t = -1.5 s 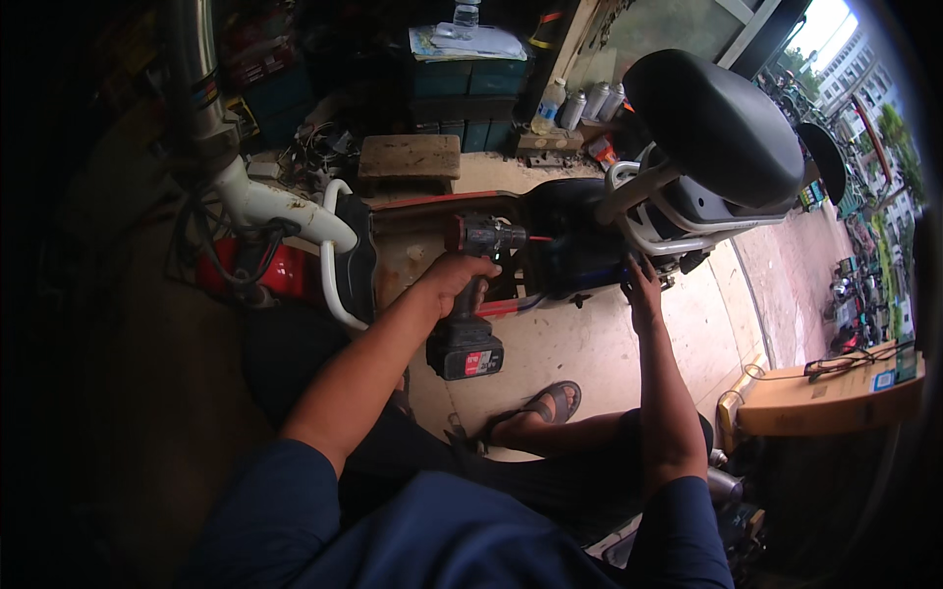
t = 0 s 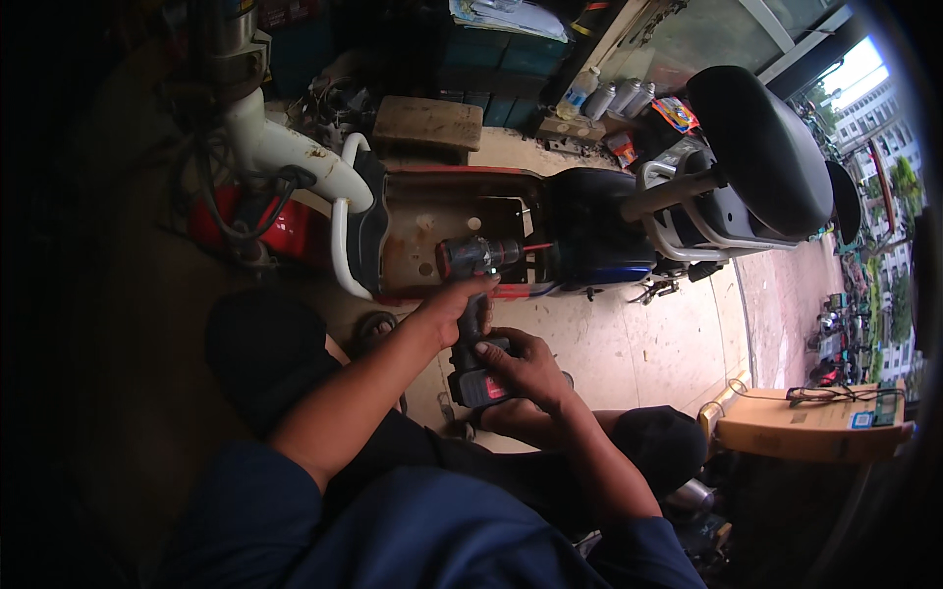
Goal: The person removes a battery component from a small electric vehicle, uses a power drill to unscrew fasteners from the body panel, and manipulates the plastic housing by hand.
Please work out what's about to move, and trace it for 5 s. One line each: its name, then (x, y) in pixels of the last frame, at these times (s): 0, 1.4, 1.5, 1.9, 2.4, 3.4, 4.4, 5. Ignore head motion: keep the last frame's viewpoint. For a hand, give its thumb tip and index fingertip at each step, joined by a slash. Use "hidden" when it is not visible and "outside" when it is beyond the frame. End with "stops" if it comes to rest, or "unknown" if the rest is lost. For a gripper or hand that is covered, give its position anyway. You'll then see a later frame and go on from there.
red and black cordless drill: (474, 302) (477, 302) (476, 300) (474, 300) (473, 299) (471, 299) (469, 259) (478, 253)
left hand: (495, 282)/(493, 293) (500, 281)/(493, 290) (501, 281)/(490, 291) (498, 283)/(484, 292) (495, 284)/(490, 289) (493, 281)/(485, 287) (487, 230)/(483, 246) (498, 231)/(492, 244)
right hand: (481, 349)/(484, 338) (484, 346)/(486, 338) (481, 346)/(483, 336) (477, 345)/(481, 337) (475, 341)/(480, 337) (472, 341)/(478, 336) (488, 296)/(487, 286) (500, 285)/(497, 282)

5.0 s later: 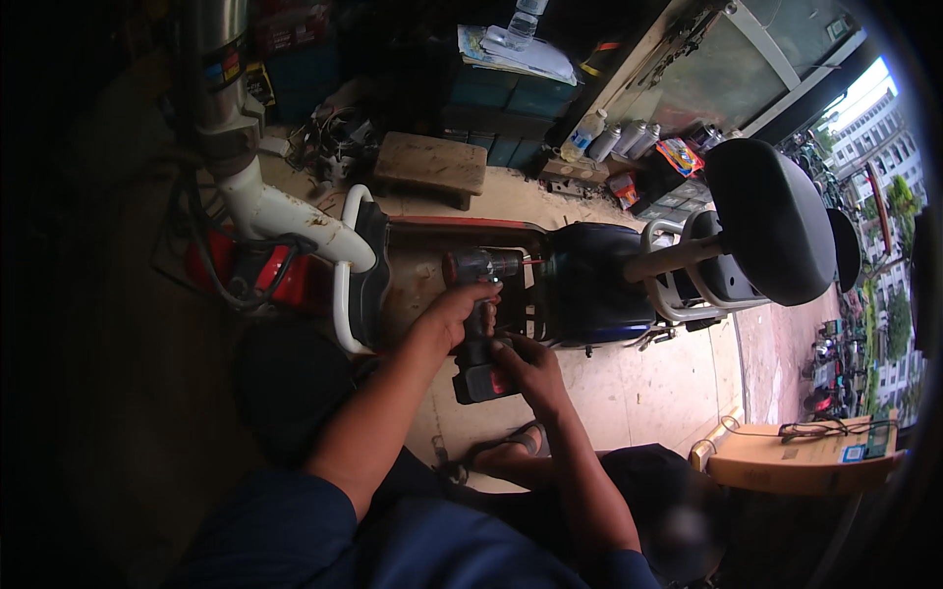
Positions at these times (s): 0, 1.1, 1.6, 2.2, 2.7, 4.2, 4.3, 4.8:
red and black cordless drill: (477, 309) (473, 299) (470, 297) (467, 297) (472, 301) (490, 414) (491, 413) (503, 420)
right hand: (499, 346)/(496, 339) (489, 341)/(487, 336) (481, 339)/(485, 333) (479, 337)/(484, 333) (483, 341)/(486, 338) (545, 405)/(542, 411) (556, 403)/(558, 413) (647, 305)/(634, 304)

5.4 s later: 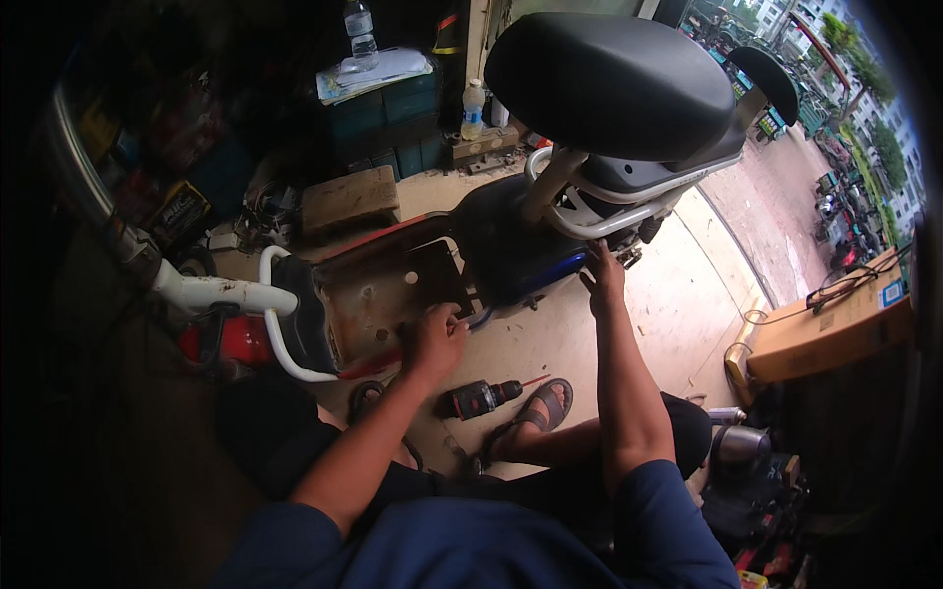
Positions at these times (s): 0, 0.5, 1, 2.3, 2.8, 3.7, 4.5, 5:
red and black cordless drill: (477, 398) (481, 401) (495, 380) (500, 379) (876, 205) (585, 95) (589, 136) (587, 128)
left hand: (468, 325)/(461, 311) (473, 316)/(467, 304) (490, 365)/(476, 347) (438, 315)/(436, 309) (447, 240)/(439, 241) (484, 239)/(455, 269) (480, 215)/(467, 240) (480, 200)/(454, 209)
right hand: (603, 250)/(594, 248) (471, 399)/(494, 415) (475, 385)/(498, 377) (489, 428)/(493, 420) (809, 267)/(790, 257) (591, 129)/(583, 130) (591, 168)/(580, 166) (588, 160)/(579, 156)

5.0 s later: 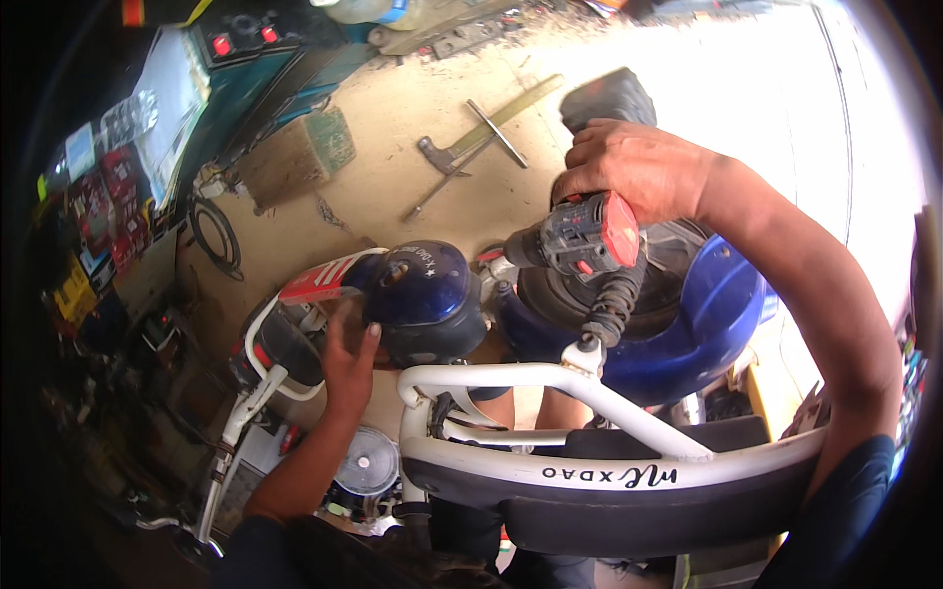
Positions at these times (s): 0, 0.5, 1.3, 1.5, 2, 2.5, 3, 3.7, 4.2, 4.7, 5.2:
red and black cordless drill: (589, 203) (449, 138) (483, 158) (487, 161) (480, 166) (491, 169) (484, 165) (482, 167) (416, 98) hidden hidden
left hand: (373, 327)/(358, 303) (443, 251)/(462, 238) (462, 253)/(474, 253) (464, 252)/(476, 254) (465, 254)/(475, 255) (463, 251)/(471, 258) (467, 247)/(472, 262) (467, 255)/(478, 259) (470, 269)/(475, 255) (348, 287)/(352, 282) (360, 387)/(364, 377)
right hand: (594, 210)/(575, 198) (454, 191)/(476, 166) (477, 193)/(499, 182) (492, 191)/(510, 184) (505, 193)/(518, 188) (501, 194)/(522, 189) (501, 193)/(519, 186) (505, 192)/(530, 185) (553, 104)/(569, 95) (721, 465)/outside outside

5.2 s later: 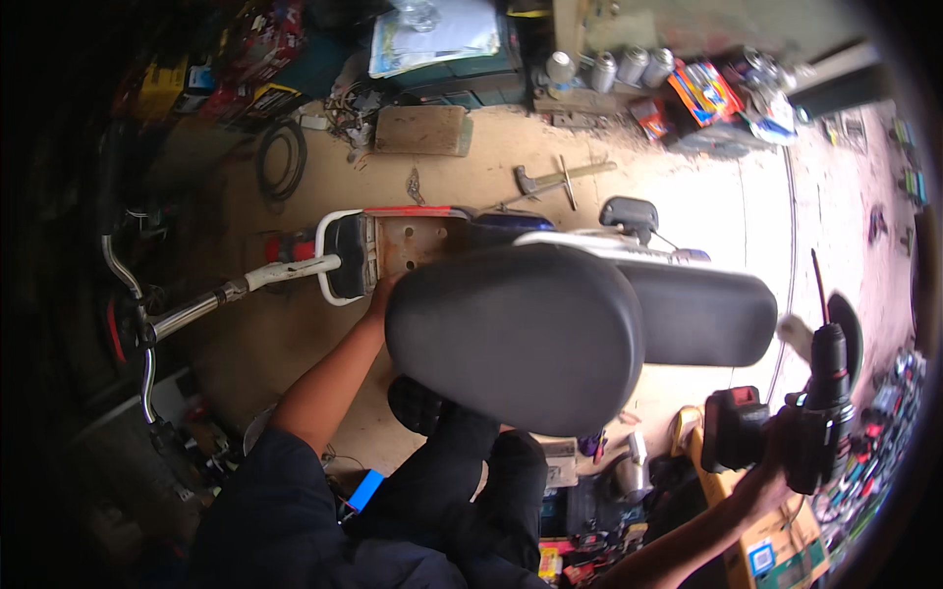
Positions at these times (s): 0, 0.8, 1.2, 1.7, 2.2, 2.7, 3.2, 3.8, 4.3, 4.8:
red and black cordless drill: (799, 420) (629, 391) (616, 381) (578, 407) stops
black and blue plastic housing: (508, 231) (508, 231) (508, 231) (508, 231) (512, 260) stops
left hand: (422, 289)/(428, 283) (437, 258)/(442, 251) (456, 242)/(461, 237) (458, 223)/(458, 214) (488, 254)/(491, 240) (496, 246)/(499, 237) (494, 248)/(494, 237) (487, 255)/(492, 247) (479, 268)/(483, 264) (480, 273)/(482, 263)
right hand: (785, 410)/(802, 401) (628, 382)/(632, 384) (614, 376)/(625, 374) (606, 385)/(605, 374) (531, 300)/(572, 283) (531, 294)/(571, 272) (527, 294)/(572, 274) (531, 294)/(570, 277) (535, 293)/(561, 280) (531, 301)/(554, 283)

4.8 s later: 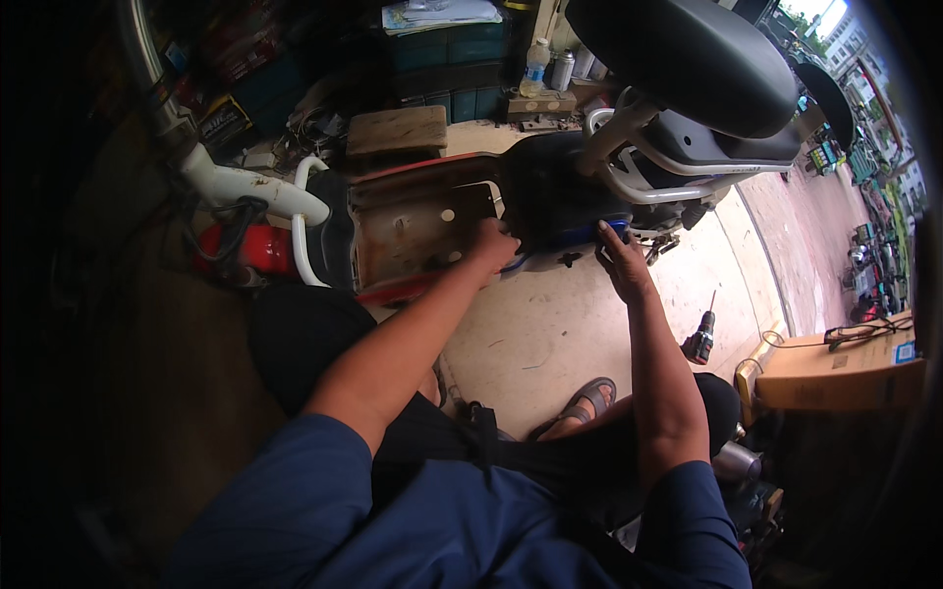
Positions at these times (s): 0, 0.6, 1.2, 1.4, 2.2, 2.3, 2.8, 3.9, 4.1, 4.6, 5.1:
left hand: (515, 243)/(510, 236) (516, 215)/(512, 212) (523, 217)/(521, 215) (527, 217)/(524, 214) (521, 212)/(519, 210) (518, 209)/(517, 209) (515, 207)/(515, 209) (557, 201)/(528, 204) (544, 191)/(523, 202) (499, 163)/(506, 175) (497, 192)/(502, 193)
right hand: (602, 226)/(605, 222) (628, 207)/(613, 214) (629, 215)/(624, 208) (623, 218)/(626, 210) (618, 213)/(627, 205) (616, 213)/(626, 205) (614, 215)/(621, 207) (605, 219)/(613, 216) (602, 218)/(610, 217) (615, 222)/(619, 221) (626, 224)/(626, 224)

